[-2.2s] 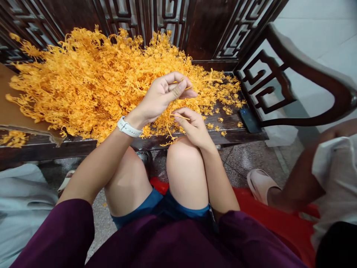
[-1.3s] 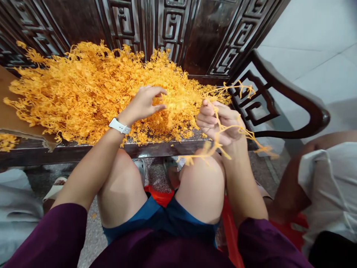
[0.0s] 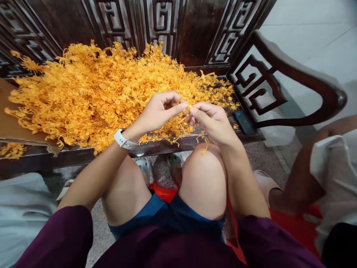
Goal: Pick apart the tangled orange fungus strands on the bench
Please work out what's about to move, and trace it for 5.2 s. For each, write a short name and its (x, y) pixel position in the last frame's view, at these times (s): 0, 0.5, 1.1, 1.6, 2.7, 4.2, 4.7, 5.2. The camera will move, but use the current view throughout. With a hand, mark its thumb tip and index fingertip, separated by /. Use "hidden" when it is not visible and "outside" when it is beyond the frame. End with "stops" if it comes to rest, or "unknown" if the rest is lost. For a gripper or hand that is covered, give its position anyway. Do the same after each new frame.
branching orange sprig: (190, 115) (187, 117) (182, 136) (170, 109) (166, 99) (190, 109) (167, 95) (160, 88)
small orange floret: hidden hidden (200, 117) (236, 124) hidden hidden hidden hidden
small orange floret: hidden hidden hidden hidden hidden hidden (197, 115) (216, 55)
left hand: (194, 106)/(181, 110) (197, 104)/(181, 113) (195, 119)/(180, 122) (166, 85)/(163, 95) (166, 75)/(173, 81) (193, 116)/(188, 105) (185, 113)/(175, 103) (172, 97)/(168, 92)
right hand: (189, 107)/(188, 117) (188, 108)/(194, 109) (198, 121)/(197, 124) (234, 125)/(227, 118) (172, 122)/(178, 128) (185, 115)/(188, 114) (191, 111)/(197, 110) (226, 92)/(208, 106)

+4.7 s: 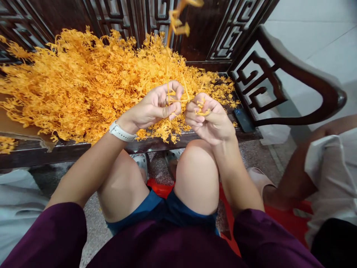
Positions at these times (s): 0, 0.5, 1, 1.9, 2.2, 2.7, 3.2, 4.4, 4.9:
branching orange sprig: (170, 88) (161, 81) (164, 83) (167, 85) (175, 84) (169, 92) (174, 95) (213, 90) (226, 84)
small orange floret: (201, 110) (223, 46) hidden hidden hidden hidden hidden hidden hidden
left hand: (188, 108)/(177, 98) (173, 91)/(169, 86) (178, 95)/(173, 91) (179, 80)/(179, 88) (183, 81)/(196, 82) (182, 86)/(185, 80) (175, 72)/(174, 83) (192, 104)/(177, 112) (187, 111)/(177, 110)
right hand: (195, 106)/(200, 106) (231, 87)/(210, 102) (204, 97)/(202, 96) (184, 108)/(183, 110) (171, 124)/(175, 119) (182, 110)/(186, 112) (185, 107)/(192, 115) (194, 102)/(194, 105) (207, 93)/(202, 100)

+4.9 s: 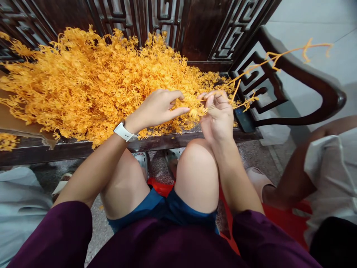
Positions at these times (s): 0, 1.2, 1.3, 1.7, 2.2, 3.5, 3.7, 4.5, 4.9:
branching orange sprig: (229, 83) (227, 82) (226, 82) (221, 86) (229, 88) (187, 95) (175, 90) (180, 95) (181, 99)
left hand: (190, 110)/(180, 109) (189, 91)/(177, 102) (187, 92)/(180, 99) (185, 93)/(181, 94) (161, 71)/(152, 82) (186, 74)/(190, 97) (174, 67)/(181, 86) (203, 103)/(190, 110) (200, 107)/(186, 121)
right hand: (210, 92)/(204, 99) (203, 97)/(204, 100) (198, 99)/(199, 100) (197, 99)/(197, 103) (211, 95)/(206, 105) (196, 98)/(195, 108) (193, 102)/(191, 109) (202, 97)/(201, 104) (204, 107)/(199, 116)

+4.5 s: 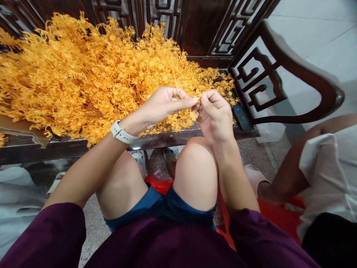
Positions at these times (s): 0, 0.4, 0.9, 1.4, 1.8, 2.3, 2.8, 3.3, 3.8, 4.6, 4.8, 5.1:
branching orange sprig: (180, 91) (181, 95) (182, 95) (152, 73) (151, 70) (161, 93) (163, 94) (160, 96) (140, 78) (154, 86) (166, 96) (167, 93)
small orange floret: hidden (199, 111) (199, 116) (210, 149) hidden hidden hidden hidden hidden hidden hidden hidden
small orange floret: hidden hidden hidden hidden hidden hidden (186, 105) (188, 107) (184, 139) hidden hidden hidden
left hand: (203, 100)/(190, 107) (202, 104)/(185, 119) (197, 106)/(181, 123) (152, 41)/(154, 66) (160, 54)/(159, 67) (190, 79)/(179, 84) (190, 83)/(176, 85) (185, 92)/(176, 87) (162, 59)/(161, 55) (174, 71)/(172, 75) (185, 84)/(189, 81) (186, 88)/(187, 80)
right hand: (204, 93)/(202, 101) (206, 104)/(199, 113) (204, 112)/(201, 115) (219, 151)/(211, 142) (222, 87)/(209, 95) (182, 101)/(183, 101) (182, 107)/(184, 109) (187, 107)/(188, 114) (186, 145)/(180, 132) (204, 93)/(196, 100) (191, 100)/(192, 101) (198, 95)/(197, 102)

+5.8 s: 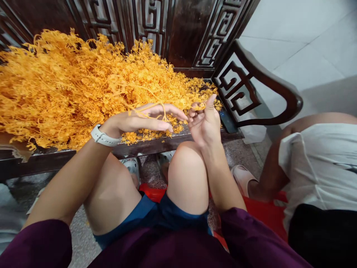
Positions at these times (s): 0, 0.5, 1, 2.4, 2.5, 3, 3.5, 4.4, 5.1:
branching orange sprig: (165, 109) (188, 134) (178, 124) (175, 113) (175, 113) (172, 122) (151, 97) (169, 115) (169, 109)
small orange floret: hidden hidden hidden hidden hidden (177, 114) (172, 143) hidden hidden
left hand: (178, 124)/(185, 120) (100, 38)/(133, 74) (188, 105)/(175, 112) (176, 105)/(172, 105) (175, 105)/(171, 105) (172, 106)/(168, 106) (156, 81)/(151, 84) (174, 104)/(173, 105) (182, 102)/(171, 113)
right hand: (209, 87)/(197, 100) (222, 86)/(204, 99) (189, 98)/(192, 108) (182, 107)/(184, 122) (182, 109)/(183, 123) (182, 113)/(181, 126) (172, 144)/(174, 143) (177, 107)/(177, 113) (178, 114)/(179, 119)

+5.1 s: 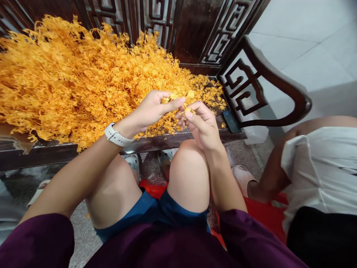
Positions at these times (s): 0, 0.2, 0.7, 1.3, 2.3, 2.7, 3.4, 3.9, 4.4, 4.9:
branching orange sprig: (176, 106) (173, 113) (158, 116) (157, 105) (171, 113) (168, 124) (159, 105) (173, 118) (175, 118) (174, 123)
small orange floret: (189, 111) (189, 114) (197, 144) (241, 70) hidden hidden hidden hidden hidden hidden
small orange floret: hidden hidden hidden hidden (193, 115) (194, 130) (250, 81) hidden hidden hidden
left hand: (190, 98)/(177, 110) (191, 93)/(176, 112) (178, 86)/(168, 100) (168, 70)/(160, 86) (189, 117)/(181, 125) (189, 130)/(175, 137) (185, 103)/(175, 99) (184, 127)/(175, 128) (187, 126)/(179, 129) (189, 136)/(183, 139)
right hand: (186, 110)/(185, 116) (187, 116)/(187, 118) (190, 143)/(188, 145) (229, 90)/(212, 91) (196, 108)/(193, 113) (198, 125)/(193, 129) (243, 97)/(238, 96) (184, 107)/(187, 107) (185, 109)/(191, 111) (190, 117)/(187, 107)

